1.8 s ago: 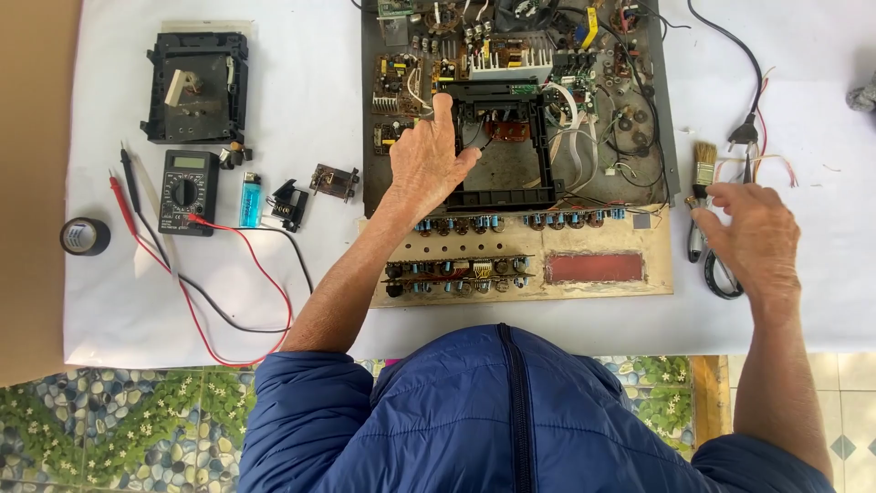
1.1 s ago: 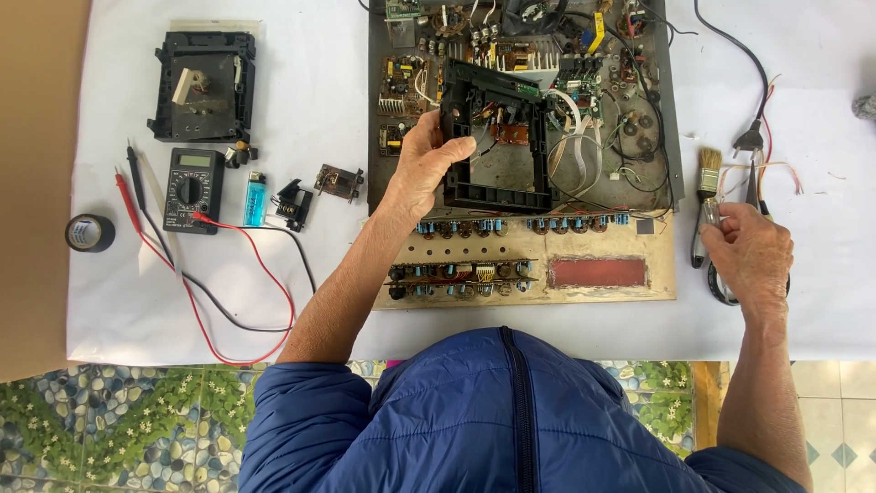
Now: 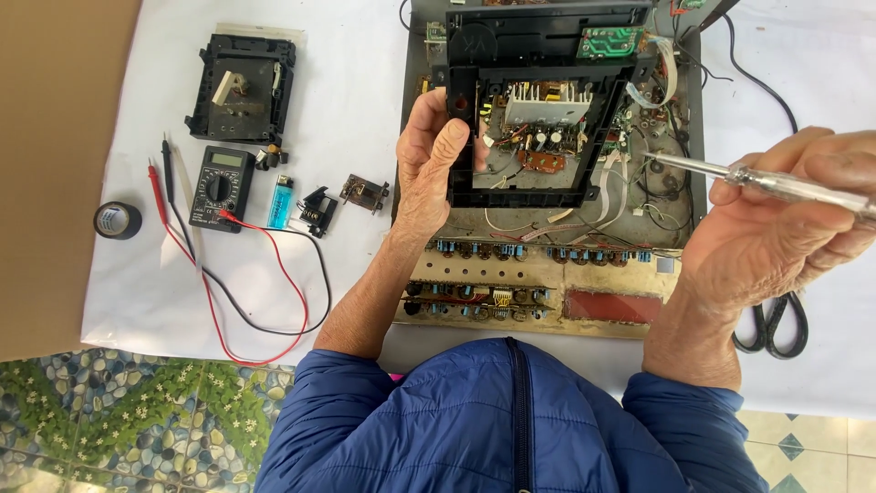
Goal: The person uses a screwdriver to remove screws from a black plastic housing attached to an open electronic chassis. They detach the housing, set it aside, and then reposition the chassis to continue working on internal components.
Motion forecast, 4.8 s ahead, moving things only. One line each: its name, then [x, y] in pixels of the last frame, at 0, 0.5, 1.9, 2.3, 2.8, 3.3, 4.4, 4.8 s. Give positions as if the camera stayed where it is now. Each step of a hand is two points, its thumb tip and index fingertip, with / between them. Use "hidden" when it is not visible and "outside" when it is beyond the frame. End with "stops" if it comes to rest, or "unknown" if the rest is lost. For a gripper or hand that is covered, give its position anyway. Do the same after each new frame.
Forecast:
black plastic housing frame: [539, 99] [501, 119] [499, 145] [499, 145] [508, 149] [508, 147] [522, 151] [529, 157]
clear-handled tester screwdriver: [766, 182] [677, 148] [636, 189] [610, 195] [639, 186] [626, 218] [572, 190] [587, 188]
left hand: [461, 127]/[464, 103] [432, 143]/[440, 130] [433, 164]/[438, 150] [435, 164]/[441, 148] [441, 166]/[444, 146] [444, 171]/[446, 146] [443, 175]/[459, 157] [458, 176]/[463, 152]
right hand: [835, 219]/[823, 179] [694, 182]/[707, 144] [649, 194]/[654, 203] [573, 213]/[586, 203] [623, 182]/[628, 180] [614, 241]/[626, 223] [570, 217]/[579, 197] [583, 206]/[611, 186]

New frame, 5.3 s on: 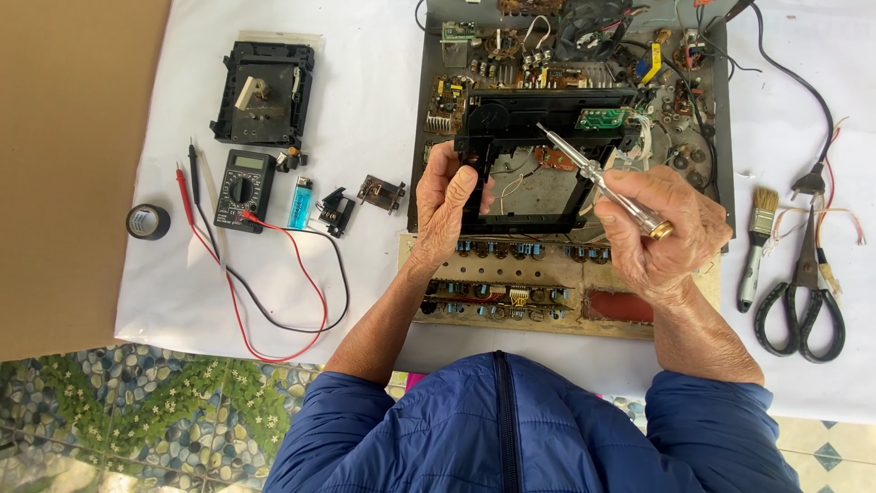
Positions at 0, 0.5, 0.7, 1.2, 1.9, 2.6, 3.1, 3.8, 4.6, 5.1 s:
black plastic housing frame: [539, 153] [521, 144] [521, 145] [527, 145] [537, 150] [536, 153] [534, 150] [535, 127] [538, 108] [547, 108]
clear-handled tester screwdriver: [602, 181] [633, 194] [586, 202] [515, 218] [525, 210] [541, 204] [539, 199] [529, 193] [526, 195] [511, 207]
left hand: [470, 171]/[475, 153] [452, 165]/[458, 154] [455, 164]/[461, 150] [444, 159]/[465, 155] [453, 160]/[473, 159] [472, 168]/[476, 158] [466, 165]/[471, 157] [458, 141]/[468, 137] [453, 127]/[465, 122] [459, 130]/[472, 126]
right hand: [605, 204]/[619, 176] [633, 215]/[667, 192] [587, 240]/[585, 227] [521, 240]/[518, 220] [530, 235]/[529, 215] [536, 230]/[548, 198] [521, 218]/[540, 186] [521, 223]/[531, 193] [522, 225]/[529, 197] [503, 234]/[511, 213]

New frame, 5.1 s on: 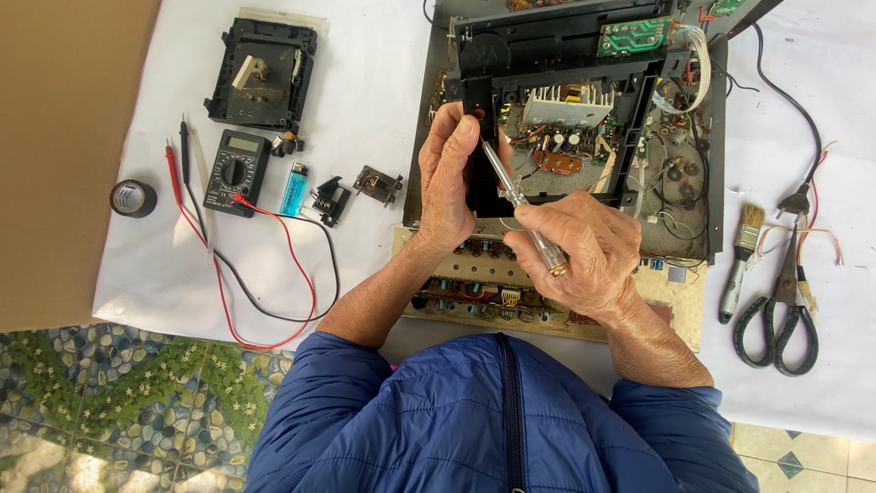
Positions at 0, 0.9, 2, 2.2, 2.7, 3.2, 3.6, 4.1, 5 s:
black plastic housing frame: [561, 104] [574, 109] [585, 119] [588, 117] [588, 120] [556, 102] [557, 104] [553, 101] [530, 88]
clear-handled tester screwdriver: [520, 203] [534, 208] [560, 199] [561, 199] [552, 207] [523, 218] [518, 214] [525, 220] [788, 175]
left hand: [470, 121]/[483, 119] [483, 132]/[497, 131] [498, 141]/[511, 136] [497, 141]/[510, 135] [498, 146]/[511, 139] [476, 141]/[486, 128] [471, 145]/[487, 135] [460, 140]/[481, 130] [427, 114]/[451, 120]
right hand: [510, 230]/[520, 209] [533, 229]/[533, 211] [545, 218]/[548, 197] [543, 222]/[550, 200] [531, 226]/[534, 209] [511, 247]/[511, 229] [497, 243]/[501, 228] [504, 263]/[514, 247] [771, 207]/[746, 182]

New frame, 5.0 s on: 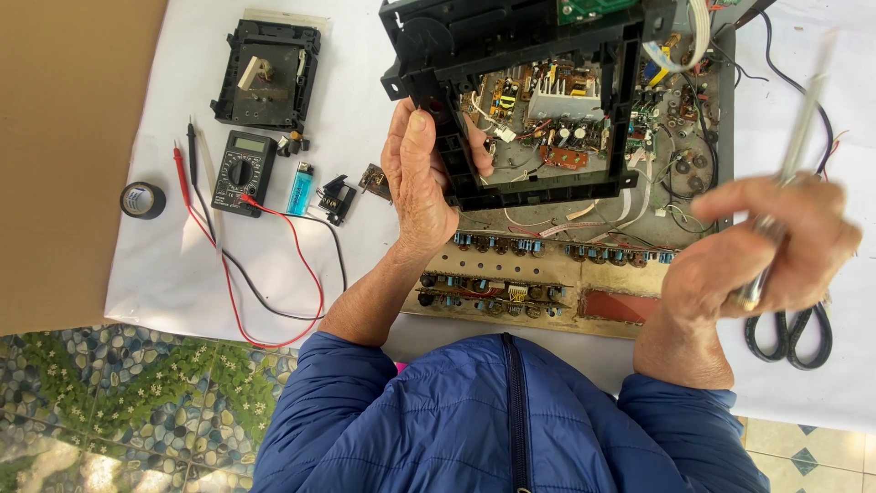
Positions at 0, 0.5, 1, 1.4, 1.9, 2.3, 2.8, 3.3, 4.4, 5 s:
black plastic housing frame: [526, 89] [530, 94] [563, 99] [536, 66] [531, 73] [538, 78] [562, 94] [567, 101] [572, 109] [572, 120]
clear-handled tester screwdriver: [788, 171] [643, 157] [617, 164] [555, 171] [541, 181] [637, 167] [670, 160] [677, 159] [686, 169] [707, 158]
left hand: [424, 117]/[448, 122] [432, 111]/[470, 106] [472, 128]/[455, 81] [535, 180]/[544, 116] [498, 145]/[521, 98] [470, 140]/[522, 94] [469, 133]/[532, 126] [473, 139]/[529, 138] [467, 132]/[518, 139] [478, 124]/[520, 136]
right hand: [771, 203]/[746, 179] [646, 171]/[605, 145] [598, 184]/[588, 171] [510, 177]/[532, 164] [501, 201]/[525, 150] [610, 206]/[655, 174] [641, 174]/[684, 156] [655, 158]/[693, 150] [690, 171]/[701, 158] [717, 150]/[725, 135]

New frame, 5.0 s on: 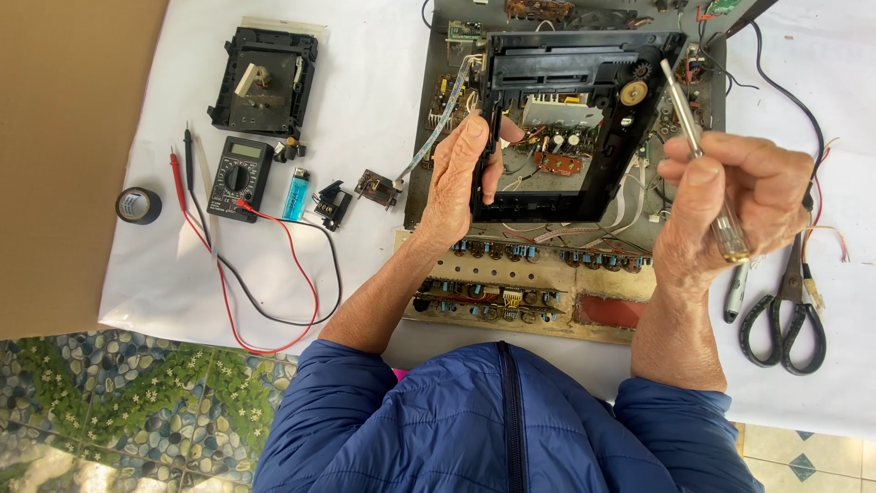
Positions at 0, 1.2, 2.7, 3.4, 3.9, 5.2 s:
right hand: [712, 152]/[719, 138] [688, 127]/[686, 129] [700, 133]/[697, 127] [698, 140]/[691, 137] [711, 141]/[701, 136] [698, 136]/[698, 133]

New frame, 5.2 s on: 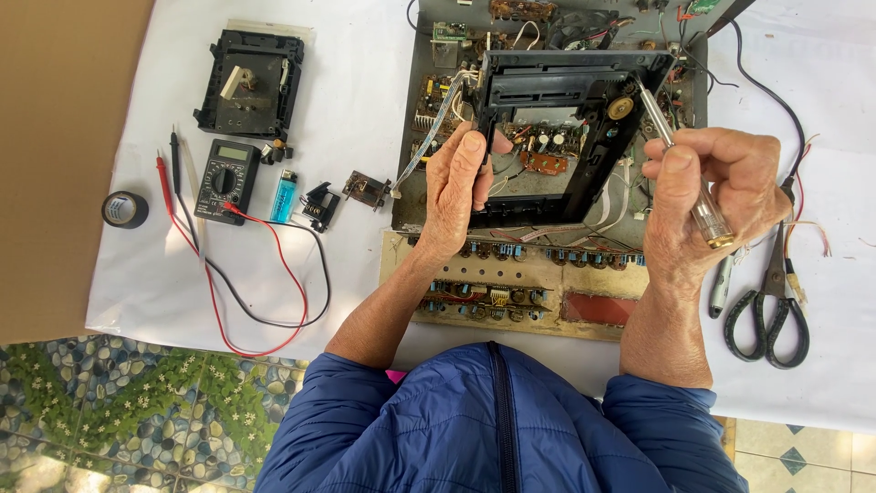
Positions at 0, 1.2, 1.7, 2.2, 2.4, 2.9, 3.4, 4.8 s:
black plastic housing frame: [564, 134] [561, 135] [557, 133] [554, 128] [558, 132] [554, 131] [554, 128] [544, 127]
clear-handled tester screwdriver: [680, 162] [684, 161] [677, 161] [682, 166] [672, 161] [668, 177] [672, 162] [661, 169]
left hand: [473, 144]/[507, 151] [473, 144]/[508, 150] [469, 145]/[505, 149] [467, 141]/[504, 148] [467, 142]/[503, 148] [466, 143]/[502, 146] [466, 139]/[501, 145] [457, 135]/[495, 145]
right hand: [688, 141]/[688, 138] [695, 147]/[693, 141] [694, 145]/[690, 141] [696, 152]/[691, 148] [683, 144]/[685, 144] [680, 161]/[677, 160] [684, 145]/[682, 148] [655, 154]/[669, 147]

